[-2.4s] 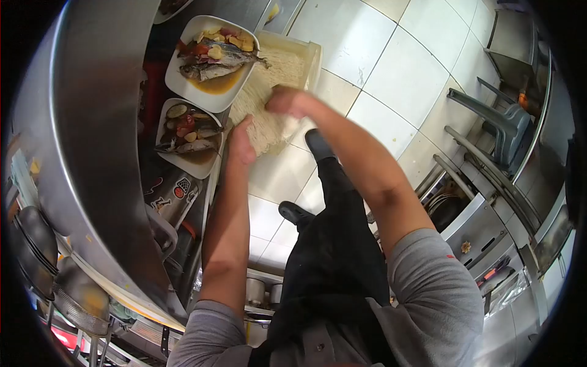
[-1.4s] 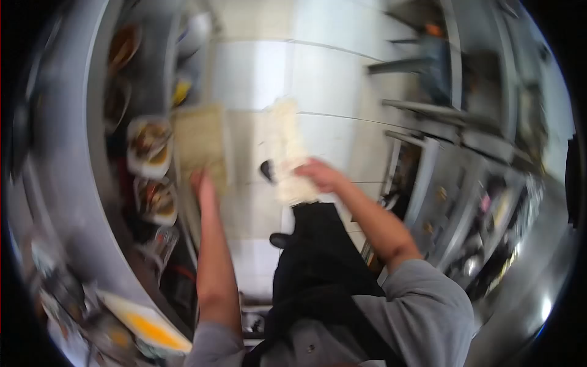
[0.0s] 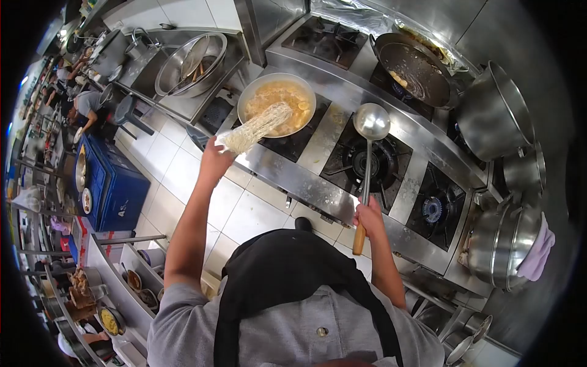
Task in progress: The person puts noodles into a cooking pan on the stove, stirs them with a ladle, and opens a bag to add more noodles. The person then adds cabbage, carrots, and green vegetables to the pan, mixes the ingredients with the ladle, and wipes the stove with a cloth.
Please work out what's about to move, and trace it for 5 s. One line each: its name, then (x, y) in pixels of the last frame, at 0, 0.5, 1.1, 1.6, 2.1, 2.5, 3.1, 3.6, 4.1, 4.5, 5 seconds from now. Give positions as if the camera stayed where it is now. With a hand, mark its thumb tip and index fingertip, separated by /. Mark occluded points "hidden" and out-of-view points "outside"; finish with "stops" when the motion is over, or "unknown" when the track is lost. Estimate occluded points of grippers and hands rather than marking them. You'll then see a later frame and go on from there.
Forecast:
bundle of dried noodles: (257, 128) (257, 122) (255, 124) (273, 94) (271, 109) stops
long steel ladle with wooden handle: (369, 158) (299, 130) (291, 131) (329, 108) (298, 119) (295, 115) (300, 128) (365, 153) (372, 151) stops
left hand: (231, 150)/(224, 142) (235, 135)/(246, 126) (238, 136)/(244, 132) (261, 77)/(259, 76) (233, 78)/(237, 72) (174, 140)/(176, 137) (199, 221)/(199, 225) (217, 212)/(218, 212) (227, 242)/(226, 243) (214, 272)/(216, 273) (200, 263)/(200, 263)
right hand: (358, 206)/(359, 200) (310, 190)/(315, 183) (304, 195)/(309, 187) (330, 185)/(338, 175) (322, 172)/(323, 163) (320, 166)/(320, 162) (299, 191)/(305, 180) (347, 201)/(351, 200) (255, 137)/(258, 139) (138, 112)/(143, 115) (183, 118)/(183, 114)

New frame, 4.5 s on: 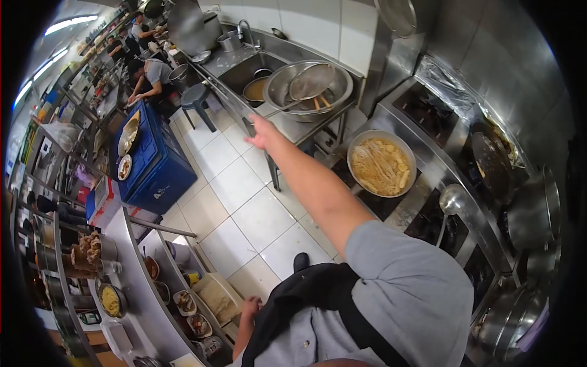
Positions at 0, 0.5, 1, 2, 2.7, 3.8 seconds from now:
round mesh strainer with long handle: (310, 83) (324, 73) (502, 149) (498, 161) (388, 103) hidden
left hand: (260, 297)/(260, 298) (246, 284)/(245, 283) (291, 254)/(291, 253) (302, 282)/(300, 281) (274, 302)/(274, 302) unknown
right hand: (251, 115)/(251, 119) (321, 151)/(320, 147) (499, 231)/(502, 225) (506, 228)/(509, 224) (400, 191)/(404, 184) (296, 287)/(296, 283)

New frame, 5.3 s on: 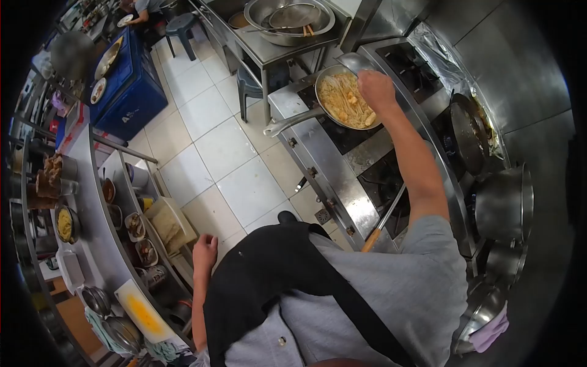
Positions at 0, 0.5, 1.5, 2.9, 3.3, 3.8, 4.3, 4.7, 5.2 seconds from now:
small steel bowl: (357, 66) (305, 60) (91, 320) stops
steel container of shredded cabbage: hidden hidden hidden (128, 263) (277, 185) (387, 151) (401, 142) (411, 165) (362, 162)
handful of shredded cabbage: hidden hidden hidden hidden hidden (336, 131) (358, 89) (352, 95) (352, 95)
left hand: (215, 238)/(211, 239) (211, 272)/(209, 274) outside (114, 255)/(112, 261) (270, 164)/(263, 124) (354, 153)/(353, 119) (382, 105)/(373, 87) (372, 81)/(362, 53) (339, 169)/(346, 144)
right hand: (361, 79)/(364, 79) (351, 60)/(354, 69) (131, 319)/(129, 316) (148, 239)/(156, 241) (290, 167)/(298, 178) (356, 151)/(360, 163) (375, 150)/(376, 160) (395, 184)/(394, 193) (358, 171)/(358, 180)

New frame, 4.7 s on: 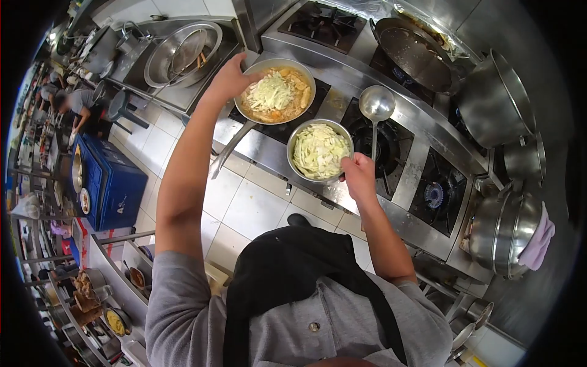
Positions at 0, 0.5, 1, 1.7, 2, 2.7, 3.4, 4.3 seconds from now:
steel container of shredded cabbage: (320, 151) (258, 183) (268, 160) (296, 128) (304, 130) (294, 162) outside hidden
left hand: (263, 76)/(243, 55) (263, 188)/(259, 160) (262, 154)/(250, 148) (289, 125)/(279, 111) (296, 121)/(288, 110) (227, 148)/(230, 138) unknown
right hand: (344, 159)/(347, 169) (292, 172)/(297, 180) (289, 160)/(295, 168) (308, 137)/(312, 148) (317, 138)/(323, 149) (321, 170)/(327, 179) outside outside

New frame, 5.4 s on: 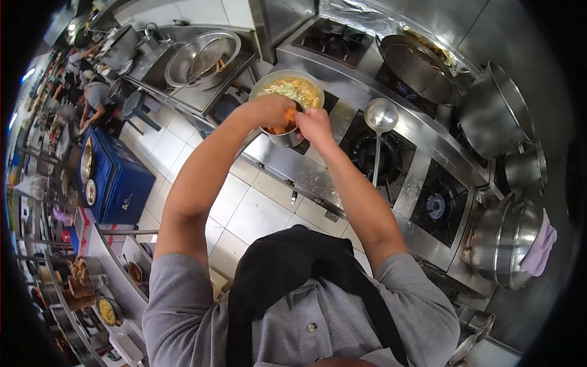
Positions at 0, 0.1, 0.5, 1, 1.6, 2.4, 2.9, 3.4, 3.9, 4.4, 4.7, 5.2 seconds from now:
steel container of carrot strips: (283, 124) (297, 114) (331, 110) (325, 111) (110, 306) outside hidden hidden hidden hidden hidden hidden
handful of carrot strips: (290, 115) (294, 94) (284, 84) (285, 97) stops
left hand: (285, 123)/(288, 116) (293, 100)/(296, 90) (287, 67)/(285, 64) (280, 72)/(279, 68) (133, 321)/(127, 324) unknown
right hand: (296, 116)/(299, 123) (311, 108)/(310, 115) (344, 107)/(348, 115) (341, 109)/(345, 119) (175, 247)/(179, 247) (197, 297)/(199, 294) (214, 280)/(218, 277) (205, 282)/(210, 279) (220, 279)/(225, 275) (228, 273)/(231, 269) (242, 261)/(247, 255) (288, 228)/(290, 225)

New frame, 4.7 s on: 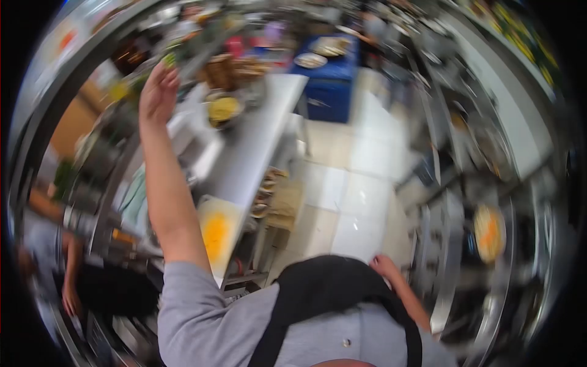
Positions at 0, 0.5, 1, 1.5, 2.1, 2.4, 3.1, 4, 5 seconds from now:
long steel ladle with wooden handle: (475, 315) (475, 315) (475, 315) (475, 315) (475, 315) (475, 315) (475, 315) (473, 314) (488, 258)
pinch of green vegetables: (170, 60) (511, 191) (498, 239) hidden hidden hidden hidden hidden hidden
pinch of green vegetables: hidden hidden hidden hidden hidden hidden (131, 71) (510, 208) hidden
stove burner knob: hidden hidden hidden hidden hidden hidden hidden (464, 233) (434, 229)
left hand: (161, 63)/(165, 66) (511, 187)/(511, 190) (519, 214)/(517, 209) (496, 197)/(496, 195) (116, 76)/(116, 80) (120, 102)/(110, 107) (128, 67)/(129, 70) (511, 209)/(509, 205) (436, 233)/(431, 232)
right hand: (369, 262)/(373, 263) (418, 290)/(417, 290) (430, 302)/(428, 303) (428, 290)/(427, 291) (377, 229)/(379, 230) (371, 231)/(372, 234) (380, 245)/(381, 247) (444, 327)/(443, 334) (458, 267)/(460, 268)

